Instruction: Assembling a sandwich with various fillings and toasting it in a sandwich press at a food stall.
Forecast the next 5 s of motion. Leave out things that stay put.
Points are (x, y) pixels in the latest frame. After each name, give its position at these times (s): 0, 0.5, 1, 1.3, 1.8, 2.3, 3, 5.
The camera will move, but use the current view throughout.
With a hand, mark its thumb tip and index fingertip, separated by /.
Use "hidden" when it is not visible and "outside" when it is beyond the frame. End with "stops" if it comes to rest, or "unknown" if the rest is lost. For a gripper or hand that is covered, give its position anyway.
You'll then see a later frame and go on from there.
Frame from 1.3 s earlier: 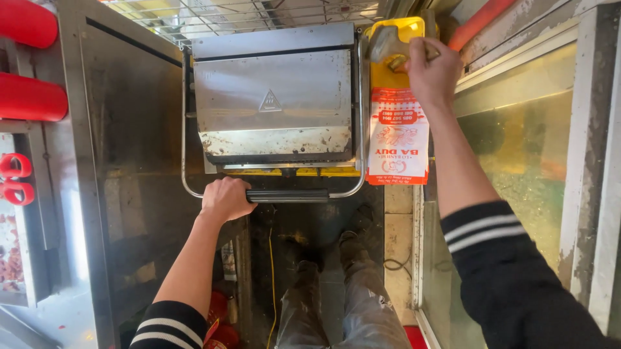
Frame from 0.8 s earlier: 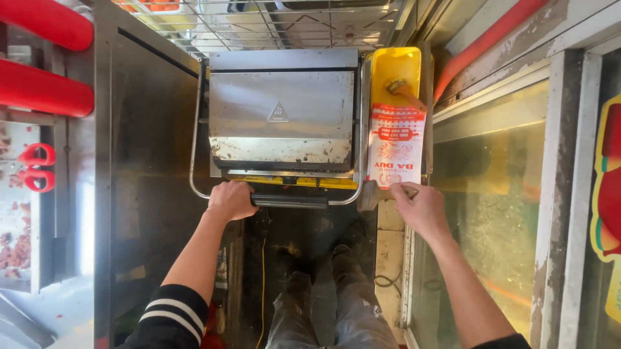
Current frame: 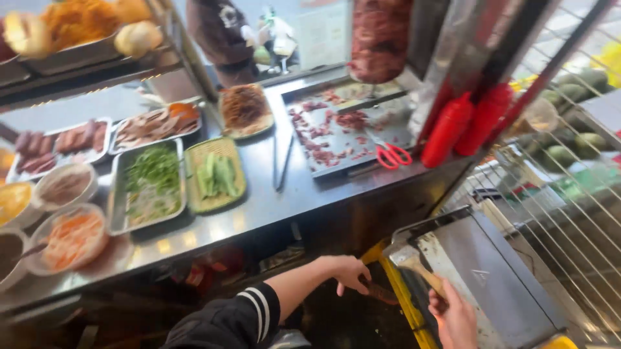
metal scraper with wooden handle: (419, 269) (302, 278) hidden hidden hidden hidden hidden hidden
metal tongs: (281, 161) (281, 161) (281, 161) (281, 161) (281, 161) (281, 161) (281, 161) (384, 175)
left hand: (369, 291)/(371, 280) (223, 293)/(225, 299) (254, 243)/(254, 236) (355, 217)/(362, 197) (307, 143)/(321, 133) (289, 142)/(310, 141) (353, 200)/(354, 185) (335, 264)/(363, 342)
right hand: (446, 280)/(435, 275) (303, 275)/(308, 275) (259, 252)/(261, 251) (348, 203)/(334, 192) (346, 172)/(350, 162) (333, 129)/(307, 126) (386, 185)/(384, 190) (379, 181)/(373, 190)

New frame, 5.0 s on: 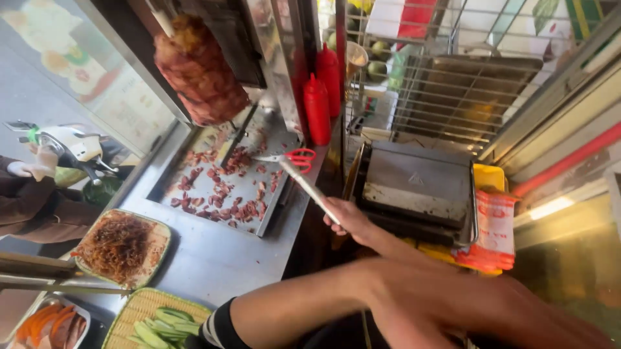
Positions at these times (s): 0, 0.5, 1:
metal tongs: (310, 190) (436, 213) (393, 222)
left hand: outside (391, 248)/(390, 225) (387, 257)/(397, 224)
right hand: (319, 201)/(317, 209) (443, 228)/(432, 235) (403, 239)/(401, 250)

